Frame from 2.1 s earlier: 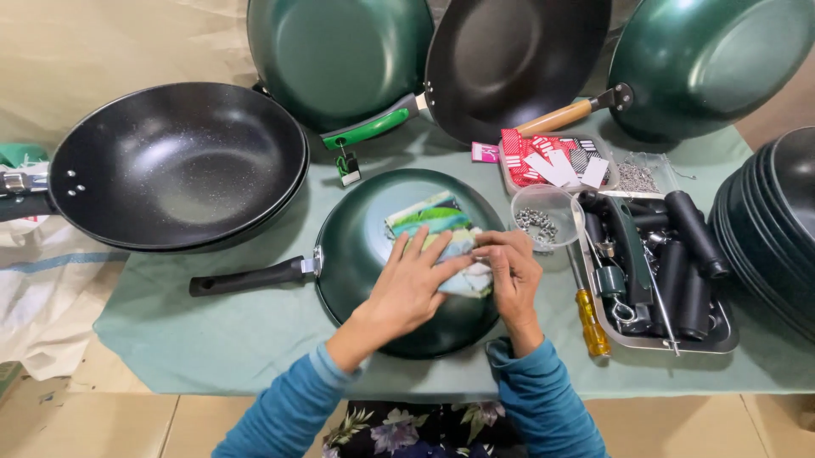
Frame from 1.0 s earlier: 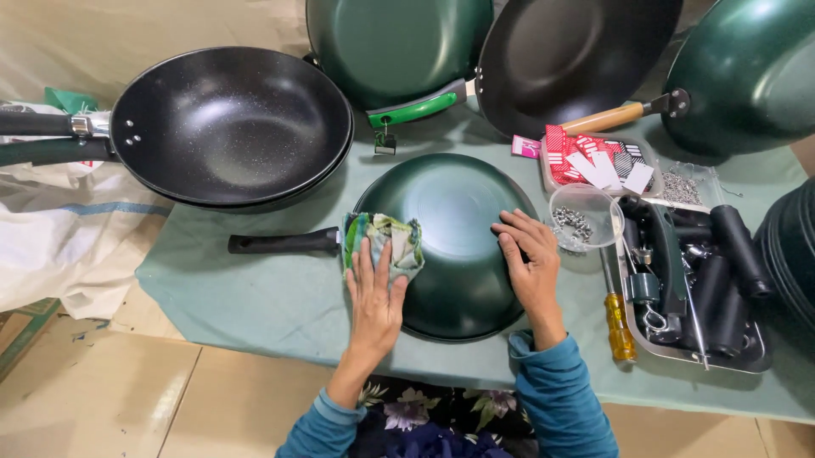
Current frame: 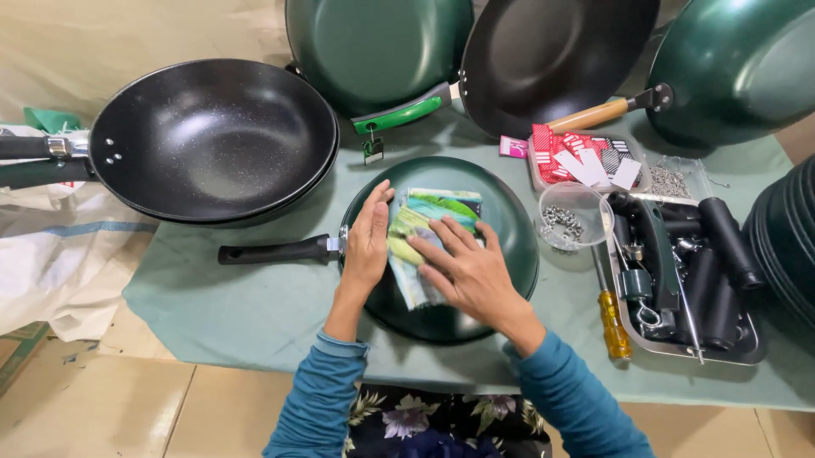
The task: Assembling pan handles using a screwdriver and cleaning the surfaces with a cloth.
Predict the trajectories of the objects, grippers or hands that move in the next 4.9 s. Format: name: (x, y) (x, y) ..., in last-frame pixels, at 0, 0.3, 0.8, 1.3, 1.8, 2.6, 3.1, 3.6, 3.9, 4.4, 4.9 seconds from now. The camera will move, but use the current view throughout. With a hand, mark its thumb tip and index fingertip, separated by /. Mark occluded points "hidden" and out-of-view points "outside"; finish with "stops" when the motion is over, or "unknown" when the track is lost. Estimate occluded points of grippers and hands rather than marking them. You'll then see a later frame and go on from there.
green patterned cloth: (430, 242) (457, 181) (510, 252) (559, 366) (495, 260) (462, 245) (422, 242) (476, 233) (537, 305) (600, 354) (600, 354)
left hand: (380, 206)/(388, 183) (398, 214)/(395, 192) (401, 218)/(401, 200) (398, 222)/(402, 203) (401, 220)/(404, 204) (396, 220)/(405, 207) (393, 219)/(402, 204) (394, 221)/(403, 207) (391, 223)/(401, 209) (353, 195)/(355, 200) (349, 195)/(343, 207)
right hand: (420, 266)/(409, 240) (451, 179)/(448, 159) (502, 250)/(517, 216) (576, 363)/(555, 343) (492, 291)/(483, 265) (446, 268)/(445, 237) (414, 272)/(413, 234) (488, 248)/(488, 219) (552, 336)/(539, 306) (539, 296)/(542, 270) (516, 280)/(529, 253)

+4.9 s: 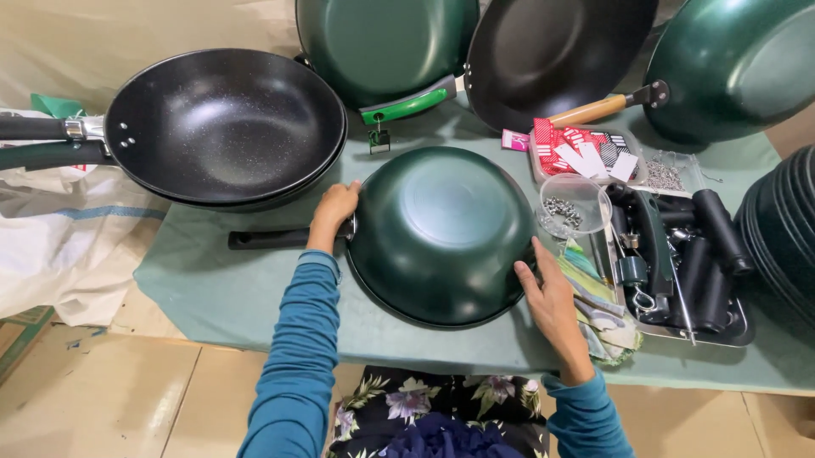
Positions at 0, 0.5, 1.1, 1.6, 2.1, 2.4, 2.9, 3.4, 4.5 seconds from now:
green wok with dark handle: (441, 237) (436, 237) (447, 173) (458, 186) (456, 237) (456, 255) (447, 268) (357, 158) (247, 118)
left hand: (355, 183)/(349, 196) (341, 190)/(344, 203) (320, 144)/(329, 166) (316, 164)/(332, 184) (343, 240)/(351, 259) (354, 298)/(356, 301) (336, 327)/(340, 329) (236, 253)/(168, 243) (207, 188)/(141, 176)
right hand: (519, 264)/(532, 238) (526, 273)/(538, 244) (548, 237)/(566, 204) (568, 223)/(550, 200) (609, 242)/(554, 236) (554, 281)/(547, 273) (535, 321)/(532, 294) (464, 221)/(461, 195) (328, 128)/(327, 120)

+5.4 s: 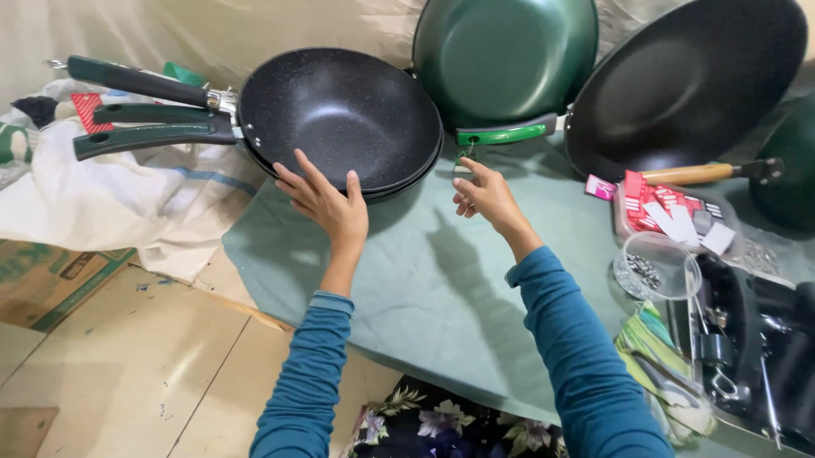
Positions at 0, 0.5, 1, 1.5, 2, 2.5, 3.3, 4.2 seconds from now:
green wok without handle: outside outside outside outside outside outside outside (542, 229)
left hand: (351, 172)/(296, 152) (556, 233)/(541, 190) outside outside outside outside (670, 249)/(654, 244) (460, 273)/(448, 257)
right hand: (455, 182)/(462, 162) (629, 223)/(634, 197) outside outside outside outside (728, 279)/(720, 277) (518, 321)/(520, 328)

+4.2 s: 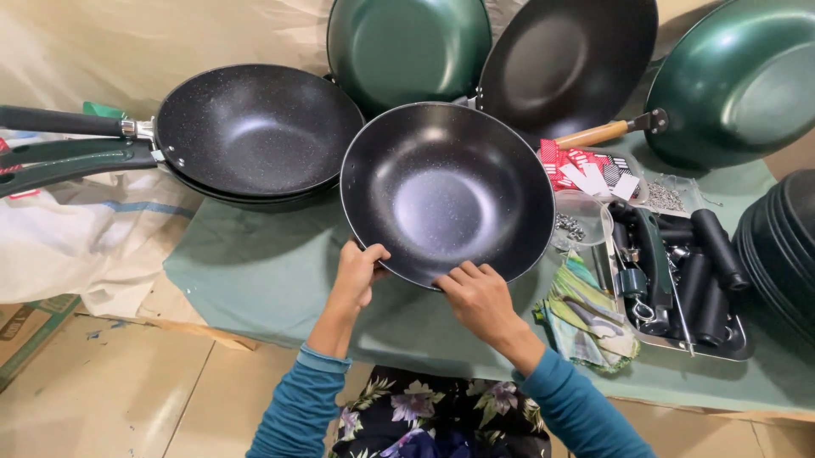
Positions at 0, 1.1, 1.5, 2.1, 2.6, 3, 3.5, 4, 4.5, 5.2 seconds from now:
green wok without handle: (447, 195) (456, 166) (491, 184) (474, 220) (441, 228) (431, 244) (440, 229) (422, 222) (441, 218) (446, 205)
left hand: (389, 251)/(378, 240) (413, 268)/(427, 271) (423, 280)/(444, 282) (394, 270)/(398, 276) (345, 257)/(354, 265) (333, 245)/(342, 250) (366, 276)/(365, 263) (358, 265)/(363, 269) (358, 236)/(358, 235) (423, 271)/(422, 269)
right hand: (443, 283)/(445, 288) (460, 260)/(468, 266) (520, 242)/(527, 238) (495, 260)/(503, 247) (541, 255)/(501, 277) (491, 303)/(482, 321) (446, 297)/(440, 315) (489, 282)/(472, 292) (474, 289)/(469, 292) (469, 276)/(465, 280)

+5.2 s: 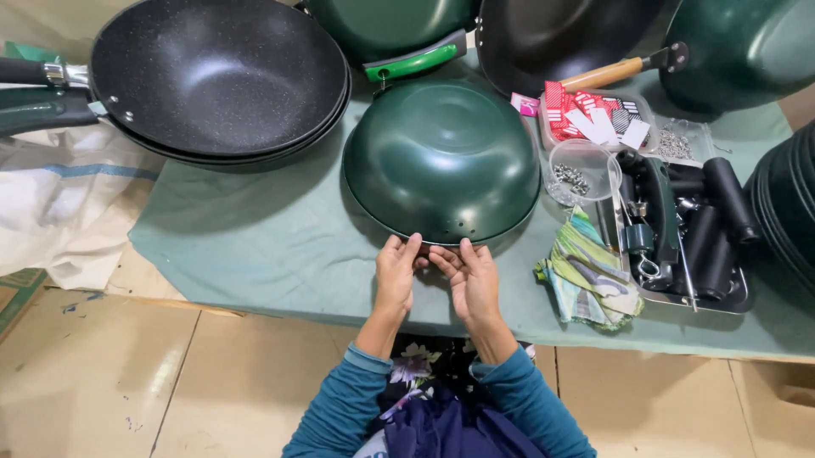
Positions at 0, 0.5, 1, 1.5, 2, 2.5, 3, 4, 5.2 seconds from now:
green patterned cloth: (587, 274) (587, 274) (570, 260) (460, 292) (441, 280) (441, 282) (444, 277) (448, 268) (448, 268)
dark green pan handle with metal bracket: (662, 212) (662, 212) (662, 212) (662, 212) (662, 212) (662, 212) (662, 212) (685, 202) (505, 128)
left hand: (417, 236)/(415, 233) (404, 240)/(406, 238) (400, 239)/(403, 237) (399, 240)/(401, 239) (398, 241)/(402, 242) (409, 262)/(400, 241) (493, 232)/(507, 214) (626, 216)/(645, 198) (459, 116)/(466, 103)
right hand: (466, 241)/(462, 244) (500, 271)/(498, 256) (575, 285)/(581, 254) (467, 289)/(476, 273) (458, 261)/(460, 253) (459, 276)/(459, 262) (589, 261)/(583, 249) (675, 214)/(692, 189) (506, 136)/(515, 101)

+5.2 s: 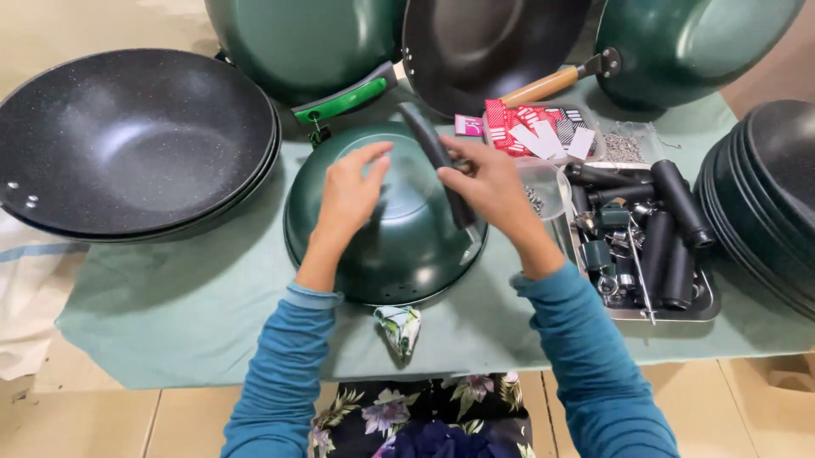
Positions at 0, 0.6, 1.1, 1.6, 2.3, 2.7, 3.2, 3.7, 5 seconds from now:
dark green pan handle with metal bracket: (438, 163) (370, 169) stops
left hand: (385, 159)/(391, 144) (336, 155)/(348, 151) (345, 158)/(353, 152) (493, 194)/(510, 181) (513, 188)/(513, 195) (504, 191)/(508, 201) (504, 191)/(508, 198) (504, 189)/(509, 194) (523, 179)/(539, 174)
right hand: (437, 174)/(440, 137) (359, 163)/(358, 139) (363, 164)/(369, 139) (519, 169)/(506, 165) (519, 202)/(527, 200) (515, 208)/(530, 203) (521, 200)/(520, 199) (511, 198)/(517, 196) (532, 181)/(532, 172)

